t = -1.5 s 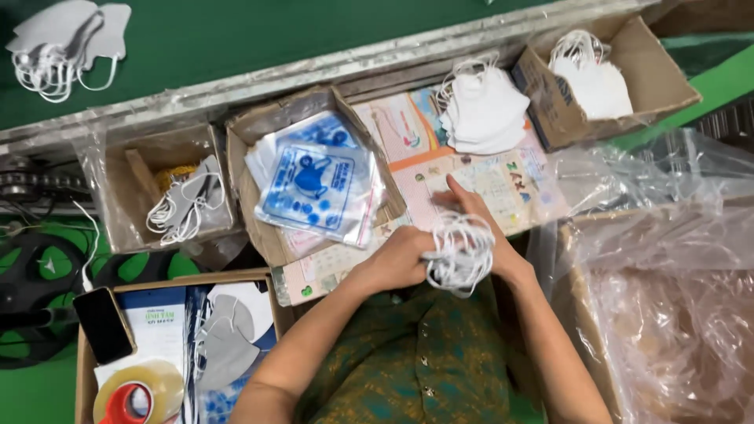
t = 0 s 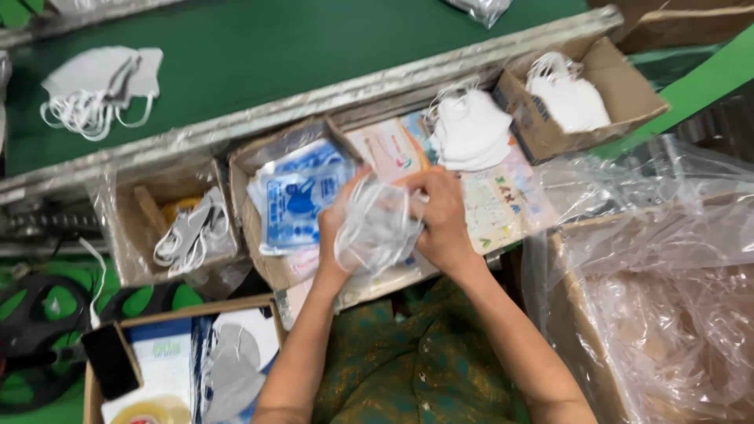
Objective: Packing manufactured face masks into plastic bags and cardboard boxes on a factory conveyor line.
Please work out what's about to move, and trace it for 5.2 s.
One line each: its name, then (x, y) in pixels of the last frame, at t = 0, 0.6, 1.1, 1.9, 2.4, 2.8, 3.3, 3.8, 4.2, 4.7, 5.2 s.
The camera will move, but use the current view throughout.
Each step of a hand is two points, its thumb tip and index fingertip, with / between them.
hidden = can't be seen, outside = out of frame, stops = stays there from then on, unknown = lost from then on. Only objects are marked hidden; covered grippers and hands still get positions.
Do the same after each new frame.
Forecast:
stack of grey face masks: (379, 226) (436, 230) (437, 243) (436, 269) (452, 289) (456, 260) (480, 267) (463, 290) (457, 278) (425, 24) outside
clear plastic bag: (383, 233) (434, 223) (440, 237) (445, 256) (452, 280) (459, 252) (481, 261) (462, 283) (456, 272) (424, 20) outside
left hand: (375, 218)/(363, 173) (433, 254)/(420, 161) (437, 256)/(440, 224) (432, 241)/(435, 202) (460, 267)/(467, 226) (449, 245)/(445, 198) (469, 254)/(473, 211) (411, 252)/(433, 238) (395, 234)/(398, 241) (293, 138)/(282, 121) (268, 76)/(242, 43)
right hand: (387, 216)/(392, 193) (452, 253)/(454, 231) (454, 258)/(455, 238) (507, 227)/(508, 214) (476, 227)/(477, 218) (738, 297)/(733, 292) (537, 277)/(536, 224) (518, 269)/(500, 249) (523, 245)/(519, 254) (474, 71)/(482, 42) (444, 153)/(436, 148)

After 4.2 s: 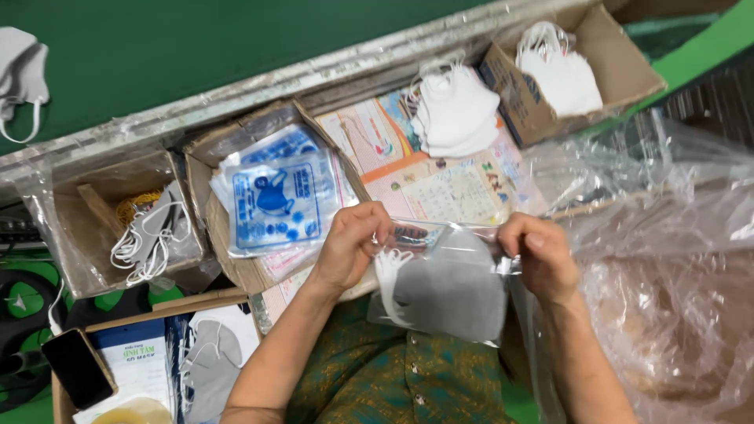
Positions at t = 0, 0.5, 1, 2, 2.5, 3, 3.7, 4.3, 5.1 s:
stack of grey face masks: (445, 286) (424, 3) outside stops
clear plastic bag: (444, 280) outside outside stops
stack of grey face masks: (18, 71) (18, 71) (18, 71) (363, 201) (478, 210) (396, 239) (435, 232) (425, 227) (398, 230)
left hand: (379, 232)/(382, 240) (261, 126)/(247, 104) (230, 50)/(195, 9) (371, 218)/(363, 177) (372, 257)/(359, 194) (399, 245)/(385, 200) (444, 248)/(389, 184) (432, 243)/(384, 172) (314, 184)/(302, 180)
right hand: (516, 242)/(511, 252) (467, 47)/(476, 12) (432, 139)/(424, 132) (391, 192)/(391, 127) (505, 191)/(528, 161) (464, 221)/(531, 156) (434, 236)/(448, 192) (425, 232)/(438, 192) (416, 232)/(427, 201)

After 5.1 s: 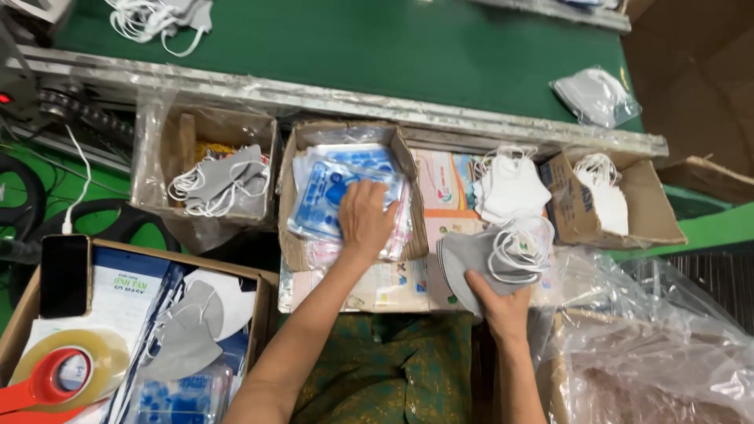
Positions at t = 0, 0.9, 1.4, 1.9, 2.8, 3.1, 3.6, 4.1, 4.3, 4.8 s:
stack of grey face masks: (492, 259) (460, 245) (458, 223) (479, 273) (516, 299) (514, 300) (488, 312) (494, 321) (490, 323) (485, 349)
clear plastic bag: (344, 198) (384, 196) (451, 222) (484, 273) (516, 282) (512, 308) (488, 321) (495, 316) (493, 316) (489, 341)
left hand: (400, 197)/(391, 189) (387, 194)/(388, 191) (437, 233)/(425, 184) (488, 275)/(493, 257) (521, 303)/(544, 254) (537, 321)/(551, 293) (510, 330)/(523, 303) (515, 320)/(526, 297) (511, 318)/(528, 295) (516, 335)/(539, 296)
right hand: (470, 274)/(486, 253) (445, 262)/(462, 235) (455, 232)/(470, 212) (540, 299)/(528, 267) (543, 297)/(564, 272) (553, 312)/(558, 308) (504, 333)/(516, 315) (523, 337)/(530, 316) (522, 335)/(524, 318) (558, 308)/(568, 290)

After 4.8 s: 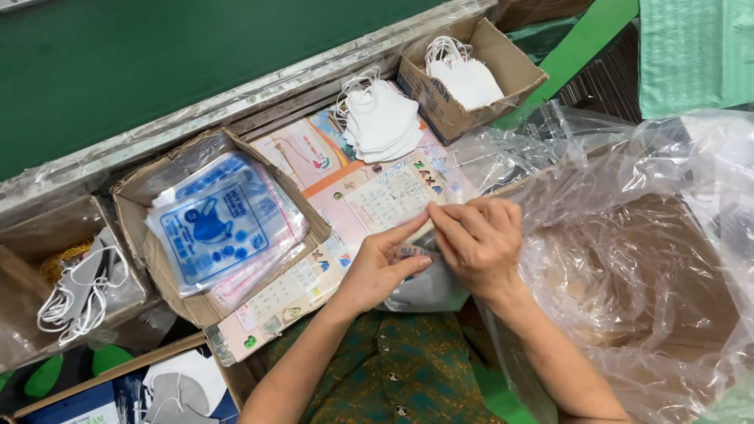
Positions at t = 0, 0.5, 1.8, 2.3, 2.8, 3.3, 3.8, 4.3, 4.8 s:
stack of grey face masks: (424, 283) (419, 259) (384, 184) outside stops
clear plastic bag: (424, 273) (422, 251) (384, 181) outside stops
stack of grey face masks: hidden hidden (19, 49) (17, 64) (301, 139) (450, 146) (387, 220) (389, 208) (389, 234)
left hand: (427, 264)/(429, 216) (407, 245)/(405, 202) (315, 137)/(307, 121) (84, 86)/(12, 50) (285, 166)/(272, 128) (321, 225)/(323, 197) (393, 244)/(375, 202) (412, 253)/(365, 190) (390, 244)/(365, 182)
right hand: (438, 223)/(433, 204) (607, 261)/(611, 253) (430, 152)/(449, 152) (389, 106)/(385, 78) (374, 140)/(377, 64) (446, 168)/(453, 145) (422, 210)/(469, 145) (400, 237)/(402, 199) (390, 249)/(391, 220)

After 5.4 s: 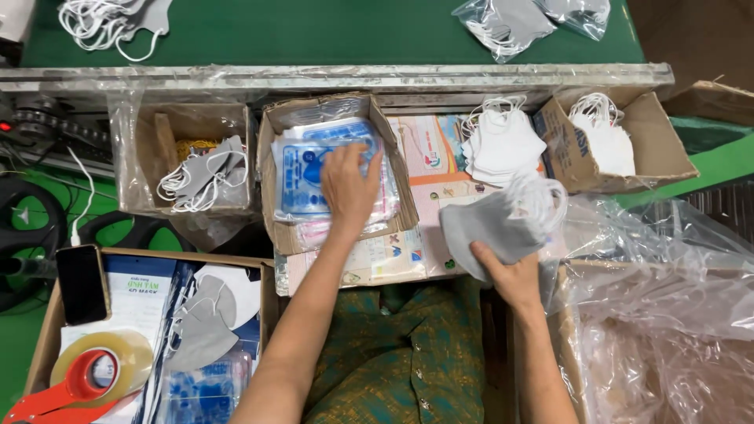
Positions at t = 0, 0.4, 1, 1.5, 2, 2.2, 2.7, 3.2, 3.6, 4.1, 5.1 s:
stack of grey face masks: (501, 228) (503, 230) (489, 198) (492, 258) (501, 285) (503, 281) (514, 278) (498, 306) (489, 307) (501, 335) (500, 329)
clear plastic bag: (328, 174) (336, 166) (397, 188) (486, 253) (518, 264) (504, 272) (506, 269) (496, 294) (488, 297) (495, 325) (501, 318)
left hand: (377, 156)/(368, 151) (351, 150)/(348, 149) (403, 191)/(404, 184) (475, 249)/(490, 214) (479, 273)/(490, 254) (492, 280)/(505, 264) (494, 300)/(512, 270) (491, 299)/(503, 272) (489, 303)/(505, 276) (489, 309)/(510, 255) (491, 317)/(514, 257)
right hand: (471, 249)/(486, 226) (477, 251)/(495, 226) (461, 221)/(471, 204) (518, 257)/(512, 220) (529, 299)/(518, 274) (515, 291)/(513, 279) (500, 307)/(510, 283) (517, 306)/(525, 290) (502, 304)/(500, 294) (525, 278)/(525, 256) (605, 285)/(630, 289)

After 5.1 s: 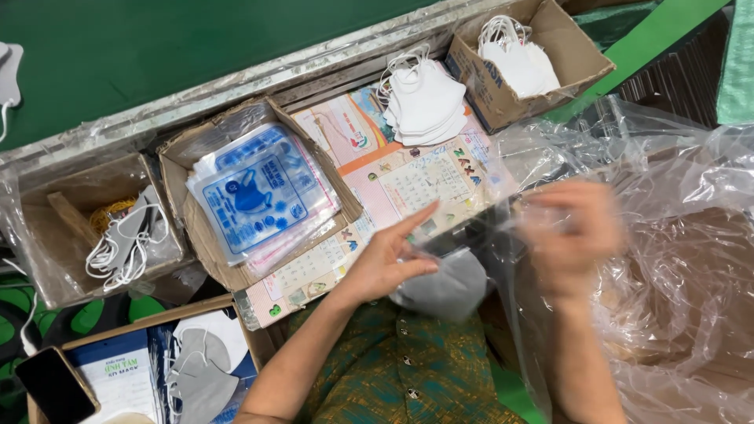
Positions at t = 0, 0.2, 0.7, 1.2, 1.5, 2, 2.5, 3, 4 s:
stack of grey face masks: (441, 283) (435, 261) (452, 257) (446, 287) (425, 242) outside outside outside hidden
clear plastic bag: (443, 271) (438, 253) (452, 250) (446, 284) (427, 239) outside outside outside hidden
stack of grey face masks: hidden hidden hidden (59, 55) (59, 55) (59, 55) (153, 17) (381, 216) (392, 208)
left hand: (435, 273)/(438, 208) (426, 255)/(413, 192) (441, 255)/(432, 200) (384, 242)/(406, 237) (388, 205)/(372, 206) (182, 43)/outside (163, 51)/(145, 21) (356, 227)/(344, 175) (377, 242)/(359, 203)
right hand: (518, 205)/(537, 200) (690, 241)/(684, 249) (504, 258)/(500, 209) (511, 250)/(496, 241) (478, 210)/(491, 213) (448, 65)/(455, 25) (430, 138)/(425, 126) (416, 201)/(405, 161) (447, 214)/(489, 151)

